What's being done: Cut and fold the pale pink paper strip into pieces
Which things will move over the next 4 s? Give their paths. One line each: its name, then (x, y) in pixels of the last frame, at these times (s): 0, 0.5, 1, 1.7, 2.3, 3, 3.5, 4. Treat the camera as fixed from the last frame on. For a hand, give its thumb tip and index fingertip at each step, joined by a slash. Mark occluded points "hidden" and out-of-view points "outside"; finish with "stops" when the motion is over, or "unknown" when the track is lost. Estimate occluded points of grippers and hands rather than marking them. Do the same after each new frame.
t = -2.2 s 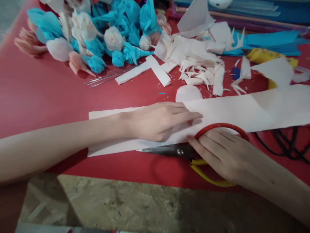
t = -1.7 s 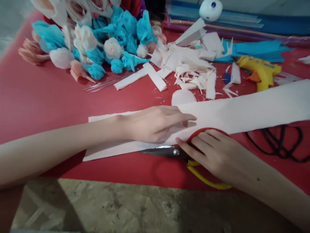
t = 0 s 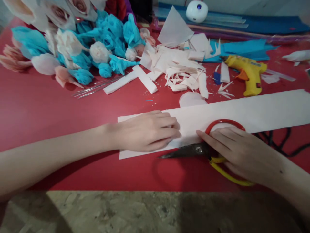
scissors with red and yellow handles: (206, 151) (207, 152) (203, 152) (207, 154) (198, 156) (189, 157) (190, 162) hidden
pale pink paper strip: (213, 116) (211, 116) (209, 116) (204, 119) (201, 121) (205, 119) (203, 123) (205, 120)
left hand: (172, 139)/(180, 137) (167, 150)/(180, 140) (165, 140)/(179, 143) (167, 139)/(177, 140) (163, 137)/(179, 137) stops
right hand: (222, 147)/(199, 132) (220, 150)/(199, 135) (216, 148)/(198, 134) (221, 153)/(205, 133) (216, 153)/(197, 143) (206, 154)/(189, 146) (207, 160)/(192, 155) unknown

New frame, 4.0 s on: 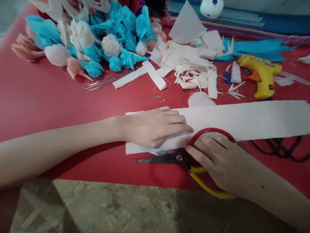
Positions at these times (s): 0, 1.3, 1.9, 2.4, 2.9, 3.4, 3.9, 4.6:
scissors with red and yellow handles: hidden (176, 158) (173, 160) (173, 170) (240, 121) (201, 60) (204, 61) (204, 61)
pale pink paper strip: (216, 119) (214, 120) (214, 120) (220, 123) (216, 131) (210, 130) (202, 130) (197, 130)
left hand: (170, 134)/(191, 132) (172, 135)/(191, 131) (172, 136)/(191, 131) (172, 133)/(195, 125) (177, 137)/(187, 139) (177, 141)/(165, 147) (168, 139)/(158, 147) (168, 140)/(158, 150)

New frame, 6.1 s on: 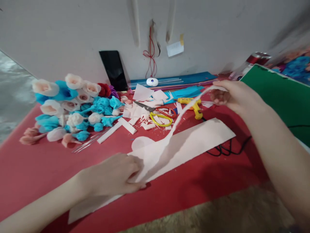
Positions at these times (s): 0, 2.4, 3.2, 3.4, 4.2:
pale pink paper strip: (157, 154) (179, 144) (175, 150) (173, 150) (167, 155)
right hand: (214, 82)/(211, 88) (176, 161)/(166, 153) (180, 170)/(170, 163) (177, 175)/(166, 167) (172, 181)/(159, 174)

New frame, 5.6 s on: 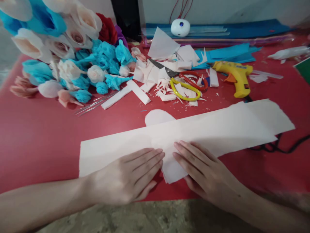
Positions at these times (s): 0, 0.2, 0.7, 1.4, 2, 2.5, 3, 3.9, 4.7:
pale pink paper strip: (189, 136) (188, 136) (189, 136) (188, 136) (189, 135) (191, 136) (185, 137) (168, 150) (161, 149)
left hand: (153, 176)/(162, 163) (152, 175)/(161, 162) (152, 179)/(165, 166) (153, 180)/(166, 167) (157, 181)/(166, 173) (170, 175)/(178, 167) (175, 172)/(180, 166) (132, 175)/(143, 168) (123, 173)/(144, 168)
right hand: (187, 170)/(174, 154) (187, 170)/(174, 154) (186, 172)/(172, 154) (185, 172)/(172, 154) (180, 183)/(171, 155) (179, 183)/(170, 153) (180, 184)/(172, 155) (185, 181)/(175, 157) (185, 183)/(175, 160)

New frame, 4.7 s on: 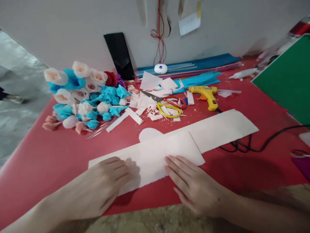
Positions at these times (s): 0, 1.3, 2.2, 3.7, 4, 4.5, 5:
pale pink paper strip: (153, 159) (156, 169) (157, 174) (158, 168) (152, 167) (148, 162) (150, 159)
left hand: (122, 181)/(140, 177) (192, 153)/(201, 151) (192, 156)/(207, 159) (185, 143)/(198, 122) (185, 141)/(194, 126) (180, 126)/(180, 120) (177, 129)/(180, 130)
right hand: (175, 188)/(165, 168) (176, 190)/(166, 171) (216, 145)/(210, 146) (197, 144)/(208, 154) (191, 142)/(205, 152) unknown

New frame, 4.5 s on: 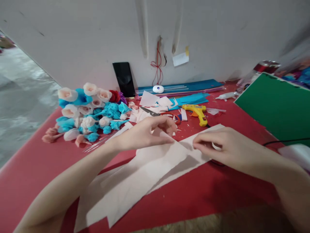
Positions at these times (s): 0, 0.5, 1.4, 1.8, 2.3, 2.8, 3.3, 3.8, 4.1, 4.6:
pale pink paper strip: (145, 173) (147, 170) (146, 174) (149, 170) (150, 171) (149, 165) (155, 159) (176, 129) (187, 125) (177, 157)
left hand: (173, 141)/(173, 135) (171, 143)/(173, 144) (166, 143)/(165, 151) (152, 120)/(154, 124) (170, 139)/(169, 142) (162, 127)/(160, 129) (165, 120)/(164, 120) (176, 136)/(173, 134) (184, 149)/(182, 148) (164, 187)/(157, 207)

